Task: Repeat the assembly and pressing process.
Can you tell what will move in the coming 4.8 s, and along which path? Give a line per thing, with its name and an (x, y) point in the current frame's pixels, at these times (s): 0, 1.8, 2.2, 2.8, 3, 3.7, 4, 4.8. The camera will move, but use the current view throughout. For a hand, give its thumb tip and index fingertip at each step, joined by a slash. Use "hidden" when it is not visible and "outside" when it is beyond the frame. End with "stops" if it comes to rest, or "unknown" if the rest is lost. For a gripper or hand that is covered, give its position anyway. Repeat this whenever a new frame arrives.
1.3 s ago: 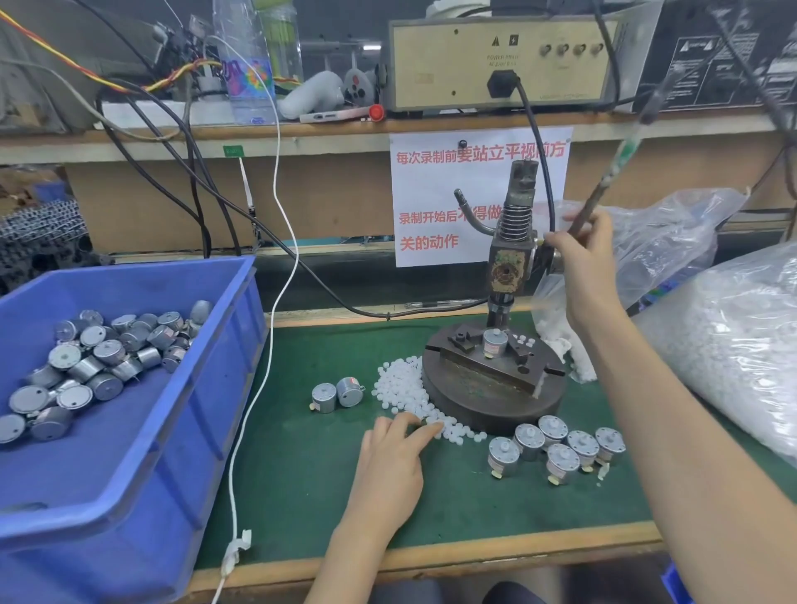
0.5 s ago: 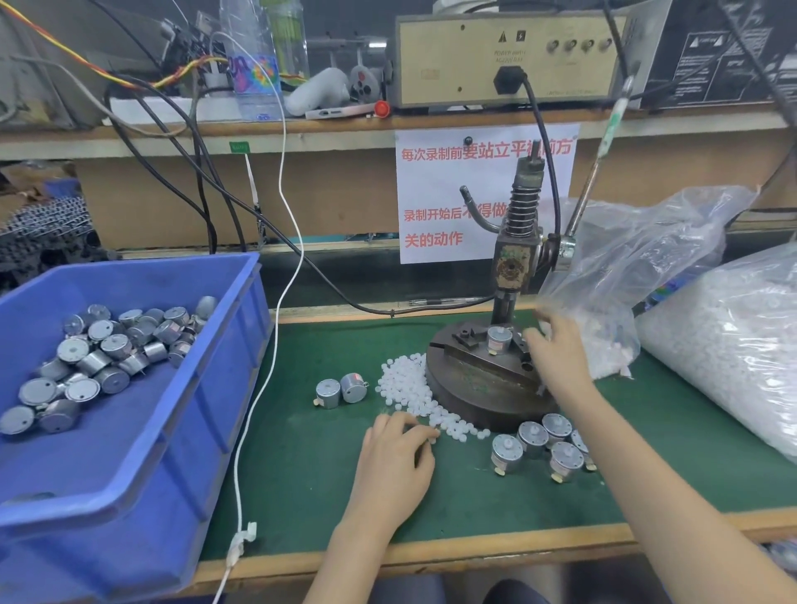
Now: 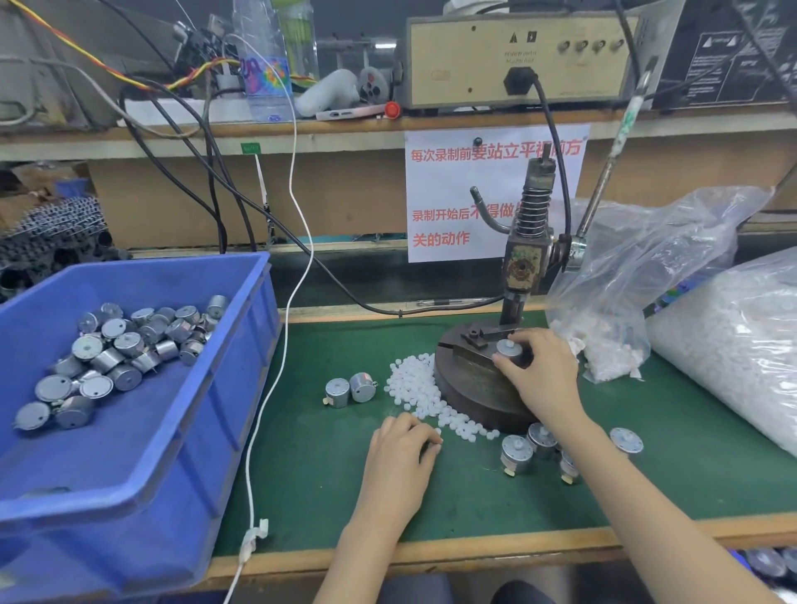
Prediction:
small silver cylindrical motor: (508, 350) (554, 458) stops
small silver cylindrical motor: (362, 387) (362, 387) (357, 387) (448, 406) (427, 422) (434, 424) (430, 424) hidden
right hand: (495, 353)/(509, 338) (355, 396)/(351, 356) (360, 391)/(356, 382) (434, 400)/(432, 382) (404, 429)/(413, 396) (413, 418)/(425, 411) (423, 408)/(419, 389) (409, 418)/(408, 384)

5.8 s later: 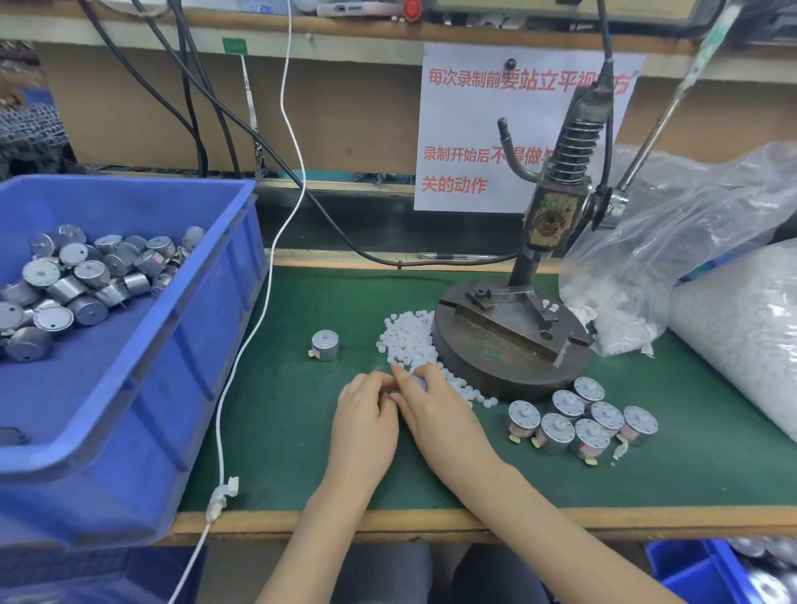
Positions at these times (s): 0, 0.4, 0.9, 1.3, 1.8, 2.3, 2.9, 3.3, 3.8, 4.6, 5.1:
metal press lever with green tape: (677, 97) (677, 97) (677, 97) (677, 97) (677, 97) (677, 97) (709, 136) (701, 120) (684, 88) stops
small silver cylindrical motor: hidden (417, 390) (405, 383) (479, 334) (521, 301) (523, 304) (523, 304) (523, 304) (518, 305) (488, 412) (488, 413)
left hand: (380, 396)/(400, 386) (426, 399)/(425, 362) (415, 389)/(412, 376) (420, 389)/(425, 370) (421, 403)/(431, 394) (421, 402)/(437, 402) (415, 396)/(428, 397) (416, 398)/(430, 402) (416, 395)/(427, 389) (434, 399)/(437, 376) (431, 399)/(430, 394)
right hand: (388, 388)/(388, 351) (413, 370)/(415, 334) (419, 409)/(394, 367) (467, 352)/(480, 323) (503, 299)/(522, 276) (592, 228)/(630, 183) (610, 196)/(630, 191) (599, 230)/(632, 182) (503, 298)/(514, 285) (481, 432)/(485, 404) (487, 449)/(482, 415)

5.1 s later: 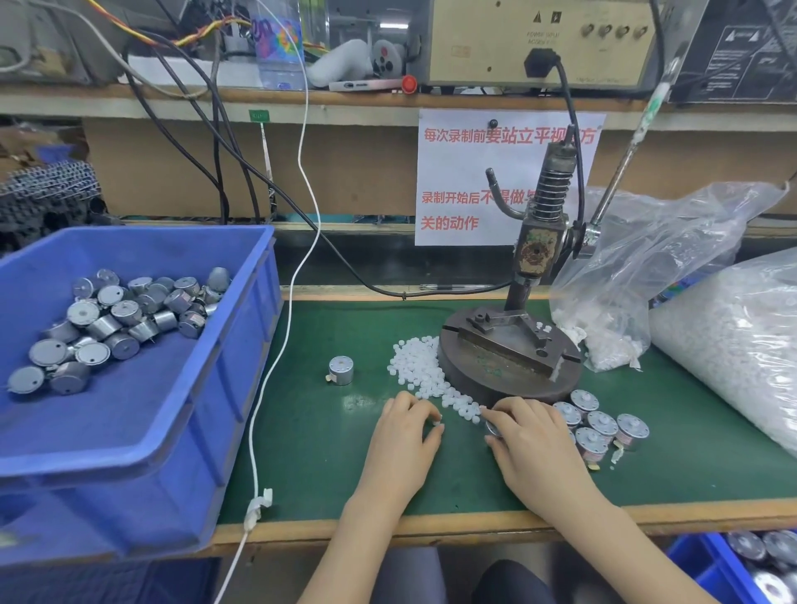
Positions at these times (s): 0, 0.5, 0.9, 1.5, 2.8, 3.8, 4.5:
small silver cylindrical motor: (341, 370) (341, 370) (339, 375) (393, 356) (434, 405) (448, 394) (496, 346)
left hand: (441, 414)/(439, 410) (419, 414)/(417, 385) (409, 407)/(403, 373) (421, 412)/(426, 393) (401, 411)/(417, 391) (406, 412)/(421, 390) (405, 412)/(426, 401)
right hand: (495, 459)/(489, 427) (367, 367)/(364, 336) (339, 382)/(335, 361) (381, 353)/(389, 337) (432, 401)/(428, 370) (440, 398)/(441, 375) (494, 331)/(486, 313)

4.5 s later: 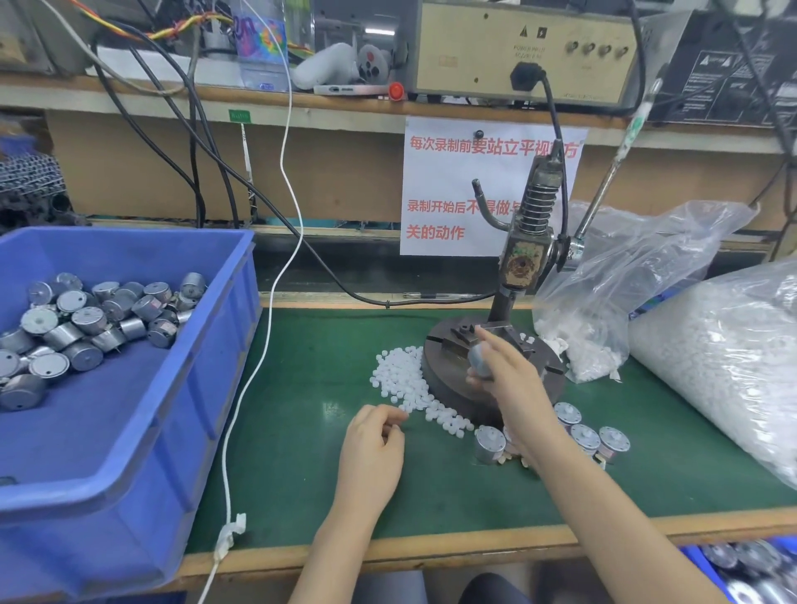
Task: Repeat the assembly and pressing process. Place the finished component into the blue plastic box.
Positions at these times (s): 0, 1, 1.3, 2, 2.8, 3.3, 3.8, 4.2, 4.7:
metal press lever with green tape: (619, 157) (619, 157) (619, 157) (619, 157) (651, 194) (646, 211) (618, 165) stops
small silver cylindrical motor: (482, 360) (496, 344) (503, 340) (498, 337) (498, 337) (498, 337) (498, 337) (499, 337) (573, 423)
right hand: (479, 344)/(471, 325) (484, 341)/(502, 312) (504, 344)/(515, 312) (542, 286)/(589, 258) (585, 214)/(585, 221) (581, 225)/(581, 237) (512, 320)/(516, 306) (486, 337)/(495, 321) (551, 425)/(555, 399)

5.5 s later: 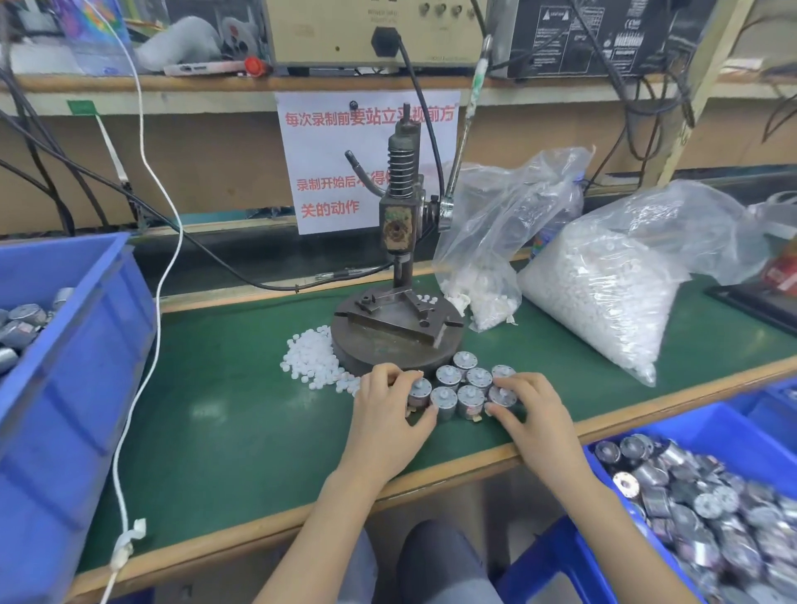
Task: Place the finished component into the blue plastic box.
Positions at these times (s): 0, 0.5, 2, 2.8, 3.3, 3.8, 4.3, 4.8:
handful of silver cylindrical motors: hidden (479, 391) (516, 358) (785, 476) hidden hidden hidden hidden
handful of silver cylindrical motors: (452, 381) (452, 381) (452, 381) (452, 381) (452, 381) (452, 381) (449, 385) (432, 392)
left hand: (435, 401)/(422, 367) (438, 408)/(423, 368) (440, 412)/(423, 364) (468, 413)/(461, 389) (466, 411)/(463, 384) (456, 394)/(457, 374) (418, 370)/(431, 360) (405, 378)/(418, 364)
right hand: (491, 409)/(493, 385) (448, 418)/(462, 358) (489, 349)/(502, 347) (752, 444)/(757, 464) (696, 460)/(727, 451) (496, 415)/(508, 363) (430, 397)/(445, 342) (417, 402)/(442, 375)

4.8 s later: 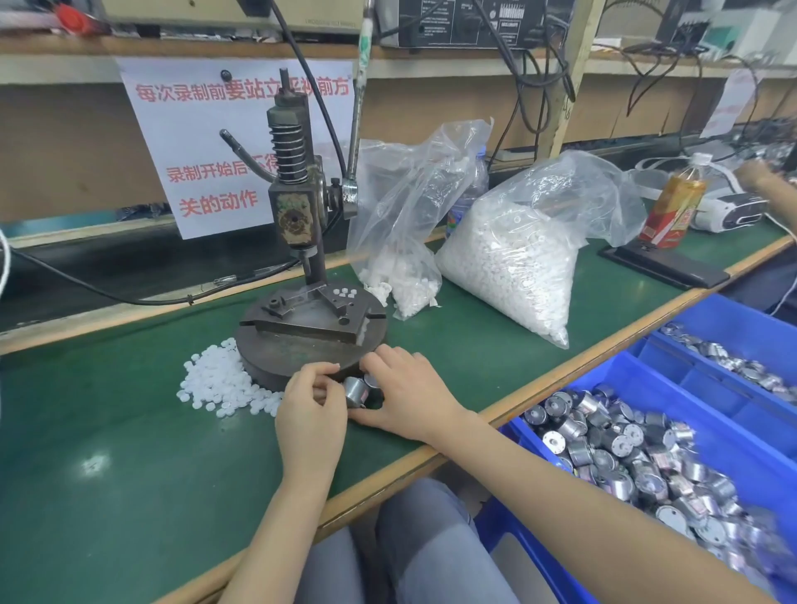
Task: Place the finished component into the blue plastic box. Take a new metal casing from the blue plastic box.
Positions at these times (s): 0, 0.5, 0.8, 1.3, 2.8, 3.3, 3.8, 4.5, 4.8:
small silver cylindrical motor: hidden hidden hidden (373, 400) (506, 338) hidden hidden hidden hidden
handful of silver cylindrical motors: (364, 389) (377, 371) (483, 347) (646, 408) hidden hidden hidden hidden hidden
left hand: (329, 384)/(341, 367) (329, 388)/(327, 394) (351, 388)/(338, 403) (396, 408)/(379, 379) (335, 369)/(361, 384) (352, 376)/(369, 393) (326, 364)/(344, 380) outside outside
right hand: (345, 407)/(370, 372) (362, 385)/(389, 370) (458, 357)/(479, 352) (623, 403)/(641, 416) (484, 335)/(493, 317) (584, 435)/(594, 423) (384, 341)/(369, 332) (184, 412)/(183, 414) (184, 412)/(180, 412)

